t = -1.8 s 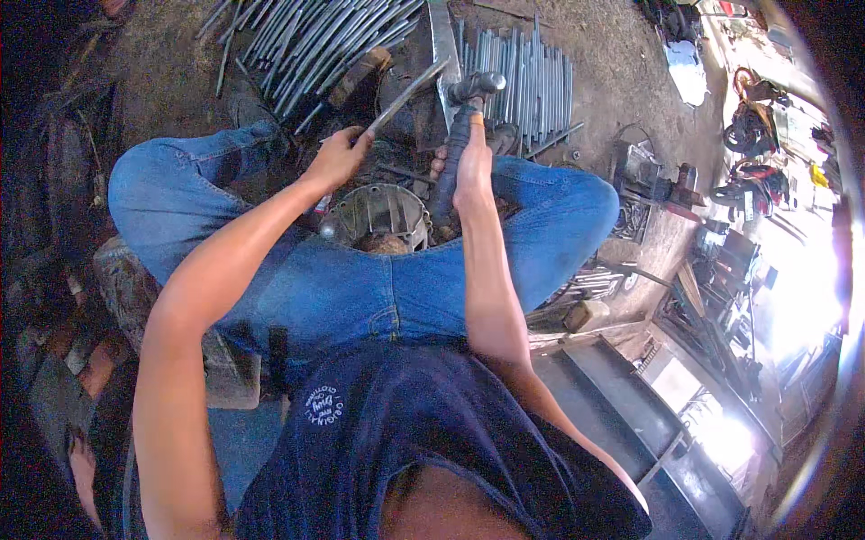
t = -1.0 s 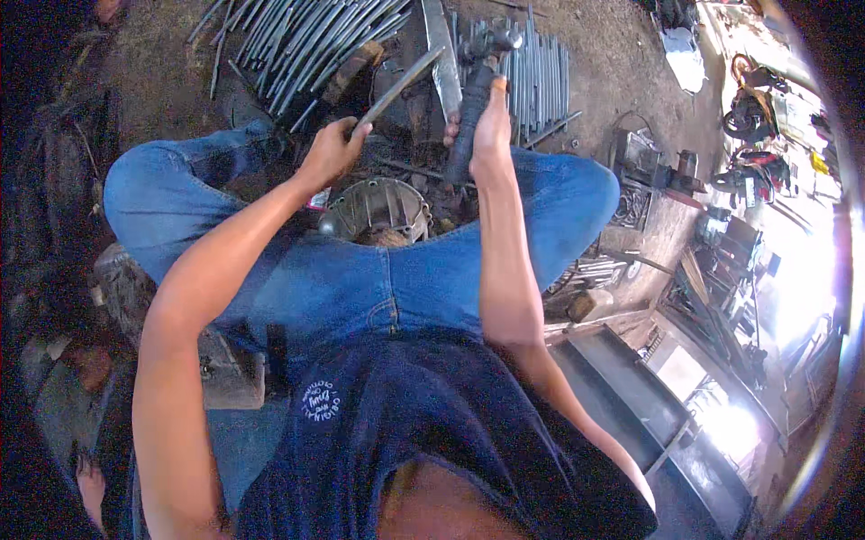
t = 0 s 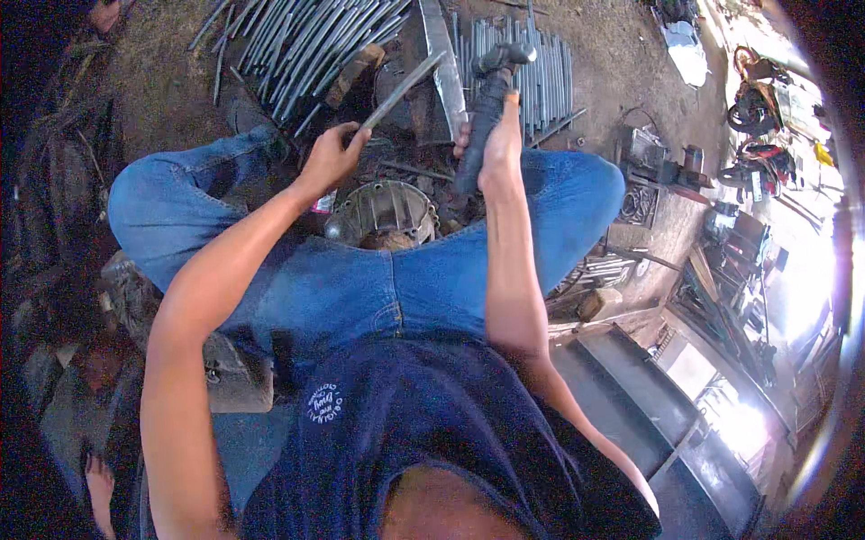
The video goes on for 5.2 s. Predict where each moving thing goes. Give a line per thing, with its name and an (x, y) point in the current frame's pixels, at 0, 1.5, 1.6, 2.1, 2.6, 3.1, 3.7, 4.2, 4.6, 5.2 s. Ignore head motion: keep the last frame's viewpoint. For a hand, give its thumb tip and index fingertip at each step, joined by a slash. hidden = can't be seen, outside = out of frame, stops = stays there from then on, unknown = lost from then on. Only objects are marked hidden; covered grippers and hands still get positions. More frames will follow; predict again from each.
ball-peen hammer with black wrapped handle: (485, 112) (615, 52) (654, 44) (469, 140) (571, 57) (466, 137) (461, 103) (514, 94) (465, 99) (552, 93)
left hand: (367, 130)/(357, 130) (368, 134)/(362, 137) (368, 135)/(362, 137) (374, 140)/(368, 140) (370, 139)/(365, 145) (373, 139)/(369, 149) (371, 139)/(364, 145) (373, 149)/(364, 153) stops
right hand: (515, 93)/(474, 117) (656, 45)/(581, 42) (672, 49)/(597, 31) (493, 120)/(460, 149) (612, 54)/(555, 60) (494, 108)/(459, 138) (504, 89)/(468, 104) (553, 74)/(498, 102) (491, 78)/(466, 99) (599, 69)/(533, 86)

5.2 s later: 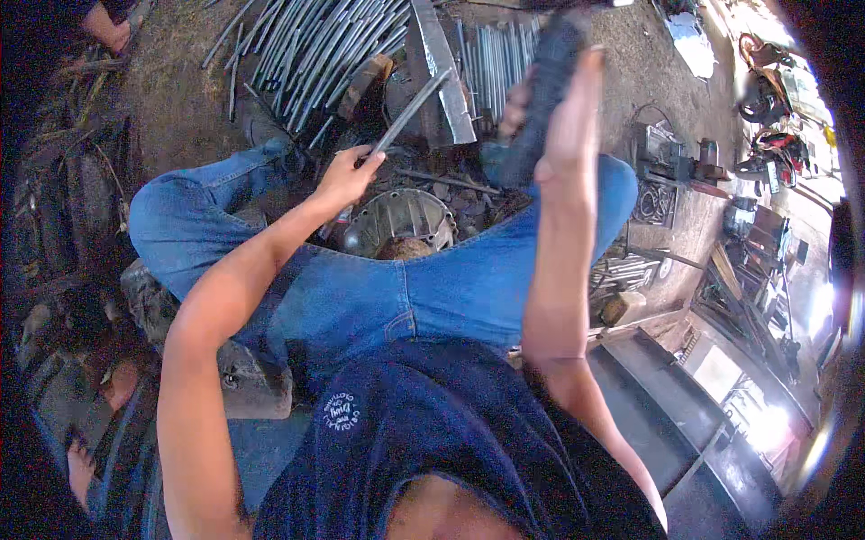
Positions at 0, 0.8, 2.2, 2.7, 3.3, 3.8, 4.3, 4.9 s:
ball-peen hammer with black wrapped handle: (549, 84) (477, 142) (478, 109) (491, 116) (481, 129) (562, 78) (488, 131) (656, 54)
right hand: (592, 55)/(529, 79) (482, 121)/(463, 149) (502, 87)/(467, 114) (518, 87)/(480, 121) (502, 100)/(469, 128) (614, 52)/(547, 78) (511, 104)/(472, 131) (723, 55)/(632, 31)

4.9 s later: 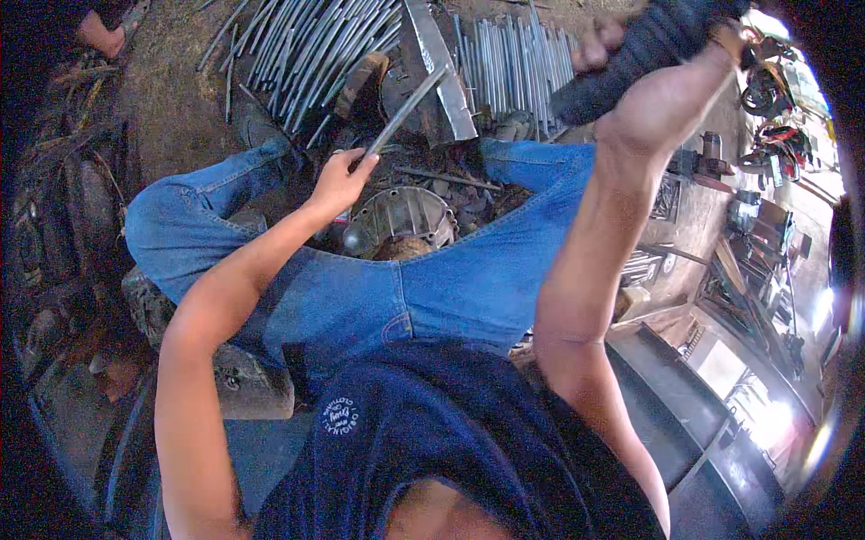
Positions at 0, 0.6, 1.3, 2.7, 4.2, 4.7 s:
ball-peen hammer with black wrapped handle: (655, 45) (469, 148) (459, 116) (483, 114) (469, 122) (487, 110)
right hand: (726, 45)/(629, 20) (493, 122)/(462, 155) (489, 92)/(453, 120) (513, 84)/(470, 119) (499, 94)/(468, 126) (521, 84)/(481, 118)

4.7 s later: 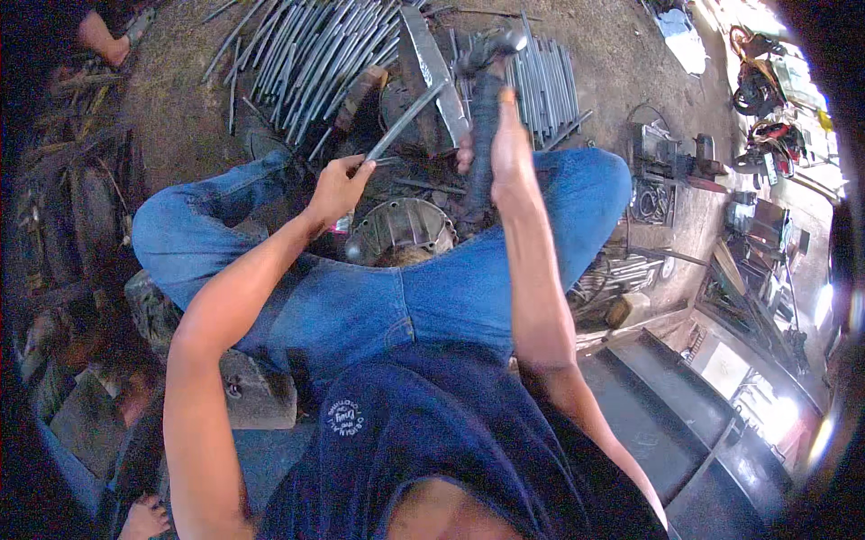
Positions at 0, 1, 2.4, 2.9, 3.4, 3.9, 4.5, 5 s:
ball-peen hammer with black wrapped handle: (484, 116) (483, 117) (462, 118) (474, 140) (472, 123) (488, 114) (477, 134) (597, 63)
right hand: (515, 90)/(478, 123) (518, 91)/(473, 124) (491, 93)/(454, 122) (501, 110)/(470, 146) (498, 100)/(461, 125) (520, 90)/(482, 123) (499, 106)/(464, 137) (635, 48)/(561, 65)

